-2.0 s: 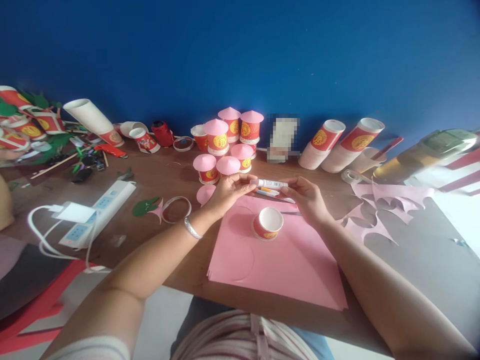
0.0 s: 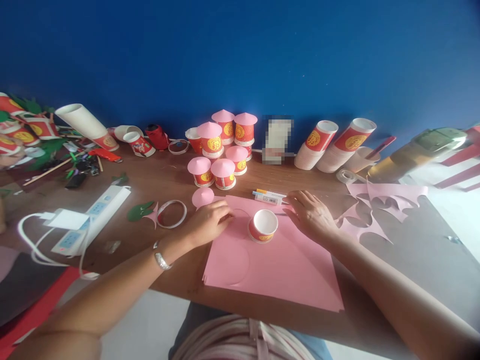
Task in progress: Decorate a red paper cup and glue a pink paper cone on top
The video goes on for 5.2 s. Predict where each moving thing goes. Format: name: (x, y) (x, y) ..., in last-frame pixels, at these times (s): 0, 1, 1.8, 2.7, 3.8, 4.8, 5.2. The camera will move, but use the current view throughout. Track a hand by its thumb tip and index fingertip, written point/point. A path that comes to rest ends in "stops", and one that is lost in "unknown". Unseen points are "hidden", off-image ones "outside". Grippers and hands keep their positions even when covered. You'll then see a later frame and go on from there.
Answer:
pink paper cone: (203, 197) (202, 197) (204, 197) (271, 222) (265, 222) stops
left hand: (231, 215)/(232, 219) (200, 208)/(196, 193) (205, 202)/(197, 190) (271, 221)/(251, 222) (262, 215)/(246, 217) stops
right hand: (285, 206)/(283, 203) (284, 204)/(280, 203) (284, 207)/(280, 206) (294, 211)/(290, 231) (277, 221)/(283, 233) stops

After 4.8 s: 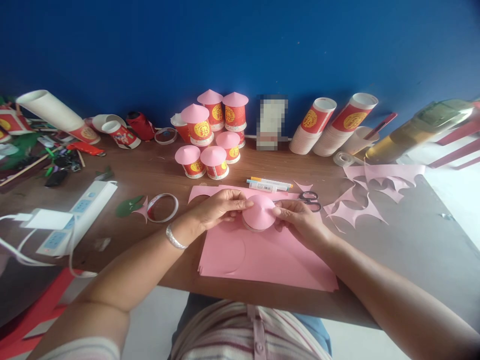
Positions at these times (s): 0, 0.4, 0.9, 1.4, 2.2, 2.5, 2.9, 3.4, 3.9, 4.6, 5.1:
left hand: (256, 207)/(240, 207) (256, 205)/(238, 210) (254, 207)/(238, 208) (253, 203)/(240, 208) (253, 200)/(240, 208) (254, 194)/(246, 203) (256, 195)/(246, 207) (255, 201)/(241, 207) (253, 203)/(237, 211) (254, 196)/(239, 207) (261, 201)/(244, 204)
right hand: (269, 209)/(276, 221) (269, 211)/(275, 220) (268, 211)/(275, 220) (268, 211)/(274, 221) (268, 210)/(275, 220) (269, 207)/(274, 220) (272, 204)/(274, 220) (265, 211)/(274, 223) (266, 208)/(273, 216) (277, 210)/(280, 225) (263, 221)/(279, 232)

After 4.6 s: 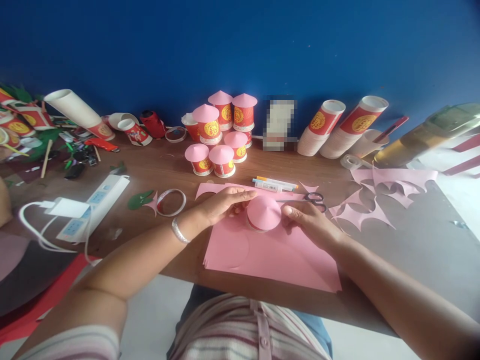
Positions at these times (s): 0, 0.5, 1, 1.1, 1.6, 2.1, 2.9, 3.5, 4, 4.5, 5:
left hand: (261, 193)/(245, 204) (267, 199)/(250, 202) (268, 200)/(251, 202) (267, 197)/(251, 203) (261, 218)/(261, 196) (269, 223)/(260, 199) (262, 221)/(263, 197) (256, 204)/(255, 200) (248, 196)/(246, 190) (250, 198)/(247, 192) (256, 200)/(249, 208)
right hand: (282, 207)/(284, 223) (268, 218)/(283, 230) (269, 218)/(280, 230) (270, 217)/(282, 230) (272, 219)/(272, 192) (268, 220)/(261, 195) (268, 223)/(264, 193) (269, 203)/(265, 184) (277, 214)/(281, 175) (260, 221)/(264, 182) (261, 221)/(265, 183)

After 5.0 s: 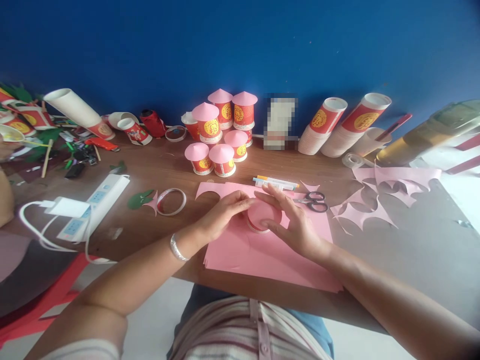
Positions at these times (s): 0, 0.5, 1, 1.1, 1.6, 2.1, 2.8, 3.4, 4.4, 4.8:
left hand: (256, 199)/(249, 208) (257, 202)/(250, 210) (262, 213)/(252, 211) (263, 216)/(252, 211) (256, 196)/(248, 207) (262, 197)/(261, 206) (263, 197)/(259, 202) (261, 189)/(254, 194) (253, 219)/(251, 189) (265, 239)/(258, 194)
right hand: (261, 220)/(265, 182) (260, 222)/(264, 183) (259, 222)/(264, 184) (260, 222)/(264, 183) (260, 221)/(265, 183) (259, 220)/(264, 184) (260, 219)/(266, 181) (276, 193)/(273, 173) (263, 230)/(266, 184) (264, 231)/(264, 184)

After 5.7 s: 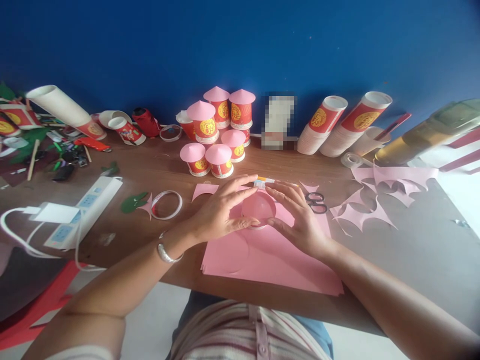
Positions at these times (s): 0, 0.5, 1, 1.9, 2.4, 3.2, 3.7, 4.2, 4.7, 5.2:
left hand: (260, 224)/(267, 190) (261, 223)/(266, 190) (250, 196)/(244, 191) (254, 196)/(243, 208) (254, 209)/(242, 211) (258, 193)/(253, 204) (265, 191)/(257, 202) (257, 191)/(249, 200) (254, 191)/(247, 201) (256, 197)/(245, 203)
right hand: (264, 220)/(263, 187) (261, 216)/(257, 189) (258, 219)/(266, 179) (254, 216)/(262, 177) (252, 218)/(261, 177) (254, 216)/(265, 175) (259, 214)/(275, 173) (257, 224)/(275, 175) (260, 227)/(277, 176) (248, 234)/(269, 182)

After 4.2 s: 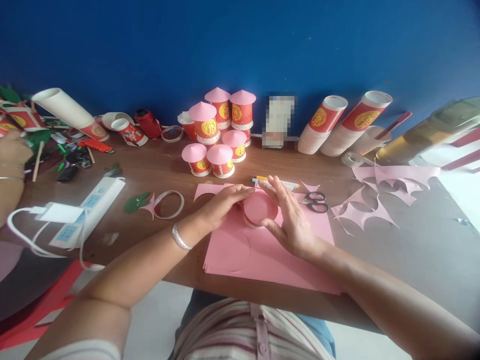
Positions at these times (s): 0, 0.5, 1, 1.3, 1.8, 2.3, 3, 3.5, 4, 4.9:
pink paper cone: (260, 208) (260, 208) (259, 209) (258, 209) (258, 208) (258, 207) (257, 206) (255, 204) (208, 177) (184, 131)
red paper cup: (256, 223) (256, 223) (256, 225) (255, 225) (255, 224) (253, 221) (250, 220) (249, 218) (212, 194) (187, 148)
left hand: (257, 190)/(250, 199) (255, 190)/(248, 200) (257, 196)/(246, 202) (246, 190)/(239, 200) (261, 233)/(261, 198) (263, 223)/(257, 199) (266, 225)/(255, 202) (263, 220)/(254, 202) (223, 195)/(213, 180) (199, 149)/(189, 135)
right hand: (258, 223)/(275, 174) (261, 226)/(278, 175) (249, 233)/(269, 181) (264, 231)/(279, 177) (286, 210)/(276, 197) (282, 212)/(278, 192) (265, 238)/(253, 228) (272, 259)/(269, 247) (269, 236)/(276, 250) (268, 235)/(273, 248)

